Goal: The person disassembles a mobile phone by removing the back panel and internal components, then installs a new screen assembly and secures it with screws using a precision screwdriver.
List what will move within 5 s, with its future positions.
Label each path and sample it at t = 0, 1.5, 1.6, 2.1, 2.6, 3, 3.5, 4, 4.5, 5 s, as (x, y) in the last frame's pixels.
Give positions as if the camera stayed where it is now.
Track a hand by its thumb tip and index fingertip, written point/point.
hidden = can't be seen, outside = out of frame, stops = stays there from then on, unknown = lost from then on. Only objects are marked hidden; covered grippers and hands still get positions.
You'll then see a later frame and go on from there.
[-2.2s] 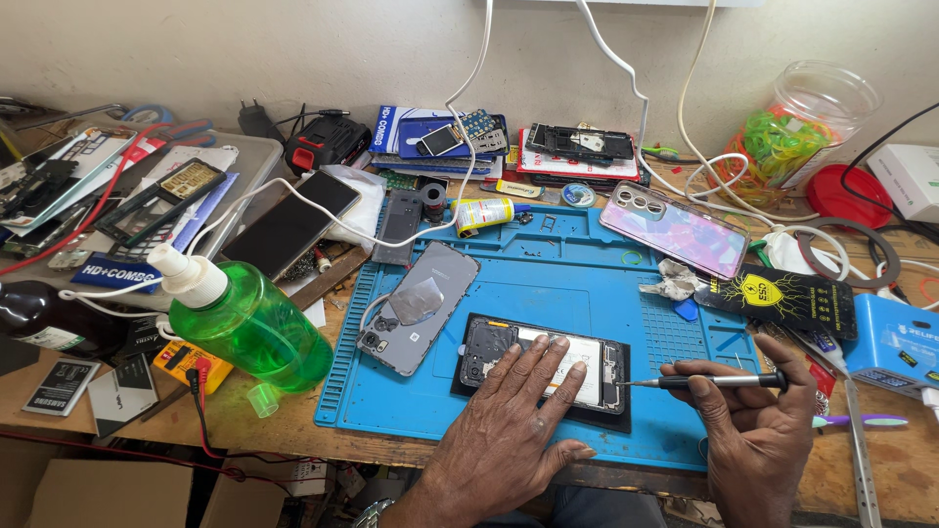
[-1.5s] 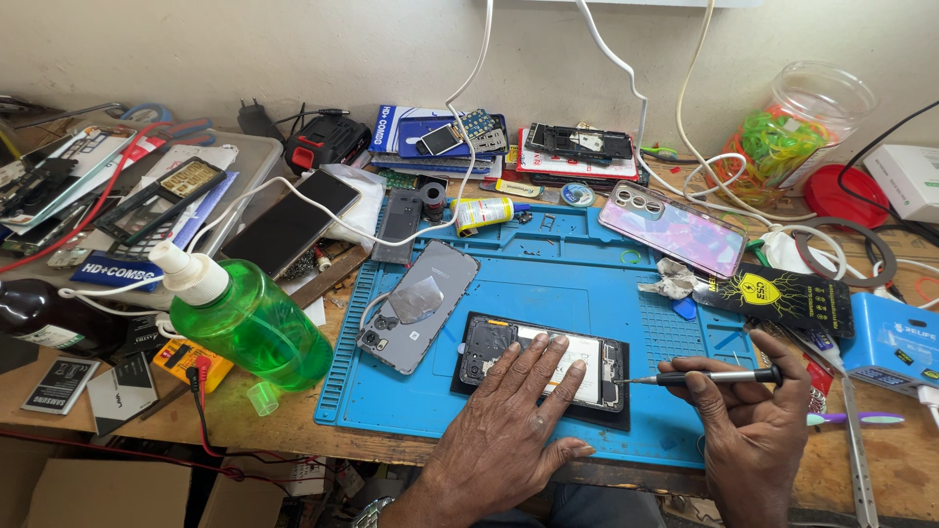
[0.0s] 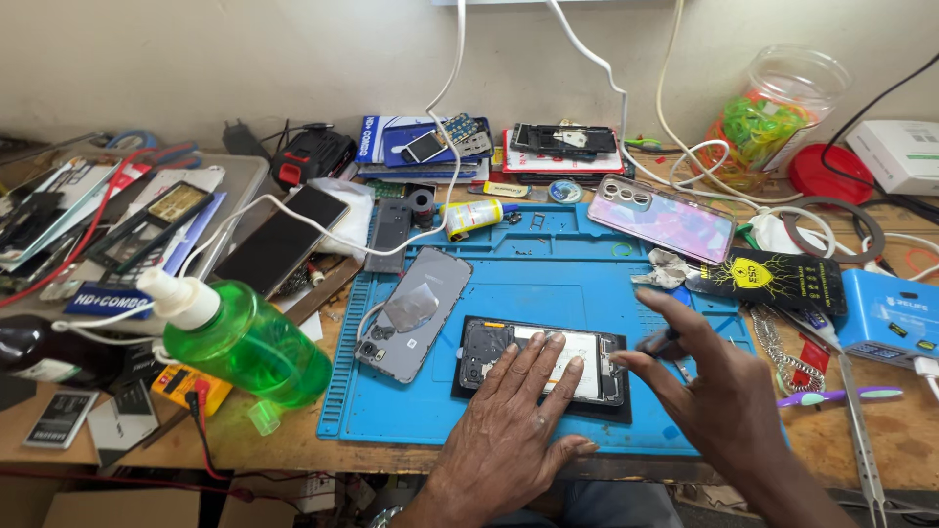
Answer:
black and silver precision screwdriver: (656, 345) (577, 216) (575, 217) (580, 216) (594, 217) (620, 226) (710, 355) (705, 352) (706, 354) (656, 343)
right hand: (628, 367)/(641, 295) (573, 219)/(587, 168) (570, 220)/(584, 170) (577, 219)/(596, 162) (589, 219)/(610, 160) (621, 227)/(650, 169) (709, 355)/(753, 305) (704, 353)/(747, 304) (701, 356)/(747, 305) (643, 362)/(665, 297)

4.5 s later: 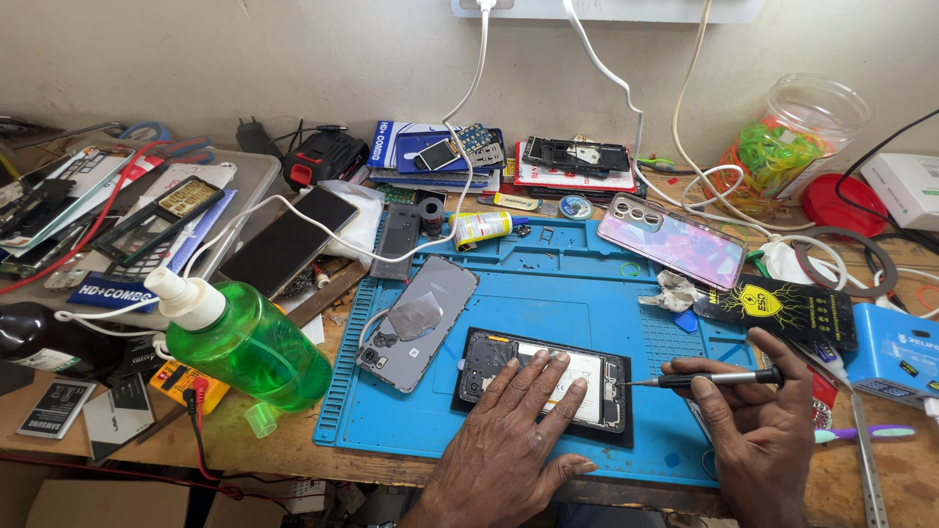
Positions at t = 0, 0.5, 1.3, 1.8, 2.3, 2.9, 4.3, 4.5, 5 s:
black and silver precision screwdriver: (707, 380) (658, 366) (656, 355) (643, 357) (640, 364) (656, 361) (695, 342) (700, 351) (701, 353)
right hand: (703, 381)/(751, 333) (644, 385)/(668, 320) (630, 376)/(641, 312) (629, 374)/(637, 309) (626, 376)/(635, 309) (642, 370)/(664, 312) (698, 336)/(730, 292) (707, 350)/(738, 307) (705, 352)/(740, 309)

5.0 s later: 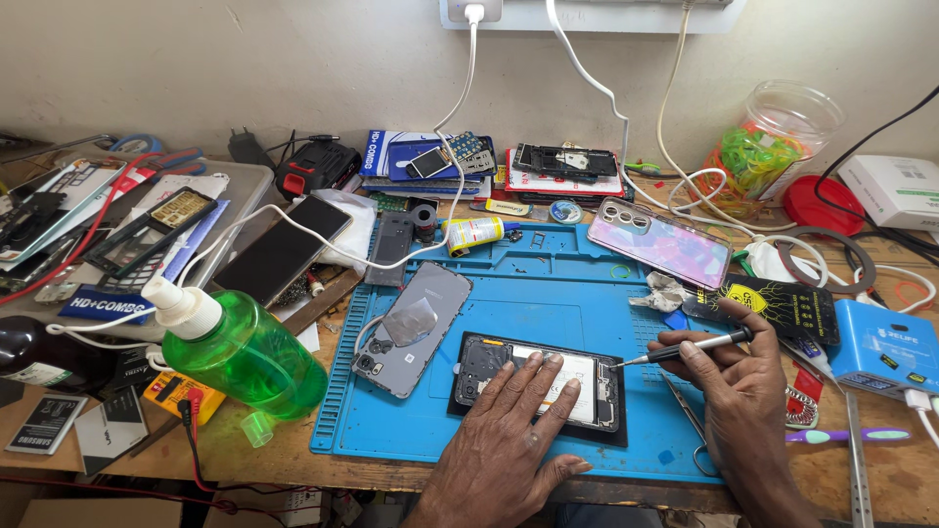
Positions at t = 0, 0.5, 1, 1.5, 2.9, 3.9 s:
black and silver precision screwdriver: (685, 349) (689, 353) (639, 347) (644, 332) (640, 257) (556, 239)
left hand: (587, 467)/(569, 385) (587, 466)/(568, 386) (585, 469)/(567, 387) (596, 467)/(568, 386) (604, 482)/(580, 382) (577, 437)/(578, 384)
right hand: (689, 347)/(720, 305) (687, 352)/(723, 309) (627, 369)/(631, 307) (626, 354)/(637, 289) (637, 262)/(665, 213) (557, 239)/(571, 196)

